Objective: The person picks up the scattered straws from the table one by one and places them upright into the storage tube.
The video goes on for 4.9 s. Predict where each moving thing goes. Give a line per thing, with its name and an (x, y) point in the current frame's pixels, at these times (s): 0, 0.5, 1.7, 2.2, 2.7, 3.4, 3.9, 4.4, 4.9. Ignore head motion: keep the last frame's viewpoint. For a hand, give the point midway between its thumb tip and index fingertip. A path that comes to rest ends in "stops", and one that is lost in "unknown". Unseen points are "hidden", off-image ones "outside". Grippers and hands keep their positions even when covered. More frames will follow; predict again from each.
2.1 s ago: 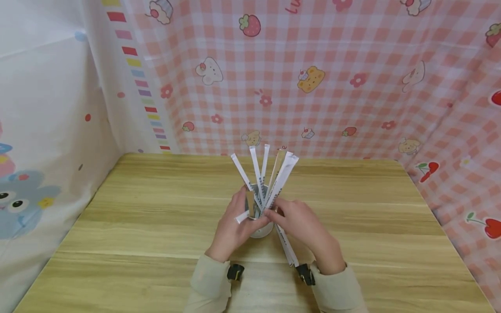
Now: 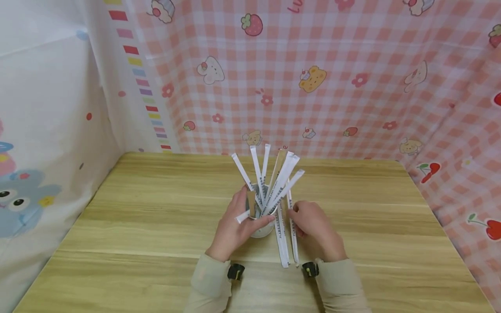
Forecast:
white paper-wrapped straw: (292, 224) (301, 193) (278, 183) (277, 187) (277, 189) (277, 189) (277, 189) (277, 189) hidden
white paper-wrapped straw: (282, 232) (282, 232) (282, 232) (282, 232) (282, 232) (282, 231) (285, 230) (291, 219) (295, 176)
right hand: (288, 214) (294, 190) (271, 203) (271, 206) (281, 206) (279, 224) (284, 225) (287, 213) (287, 190)

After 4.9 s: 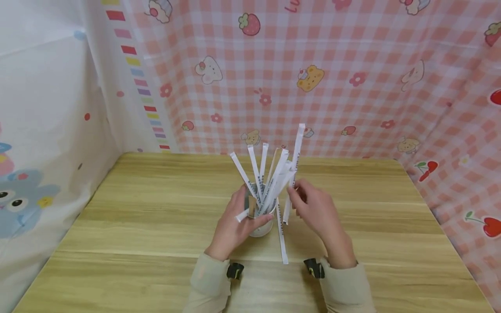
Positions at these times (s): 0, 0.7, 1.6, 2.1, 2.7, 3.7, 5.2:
white paper-wrapped straw: (294, 175) (290, 181) (280, 185) (278, 187) (278, 187) (278, 187) hidden
white paper-wrapped straw: (280, 230) (280, 230) (280, 230) (280, 230) (281, 229) (291, 194) (279, 182)
right hand: (285, 189) (283, 186) (267, 206) (278, 203) (276, 216) (289, 197) (268, 205)

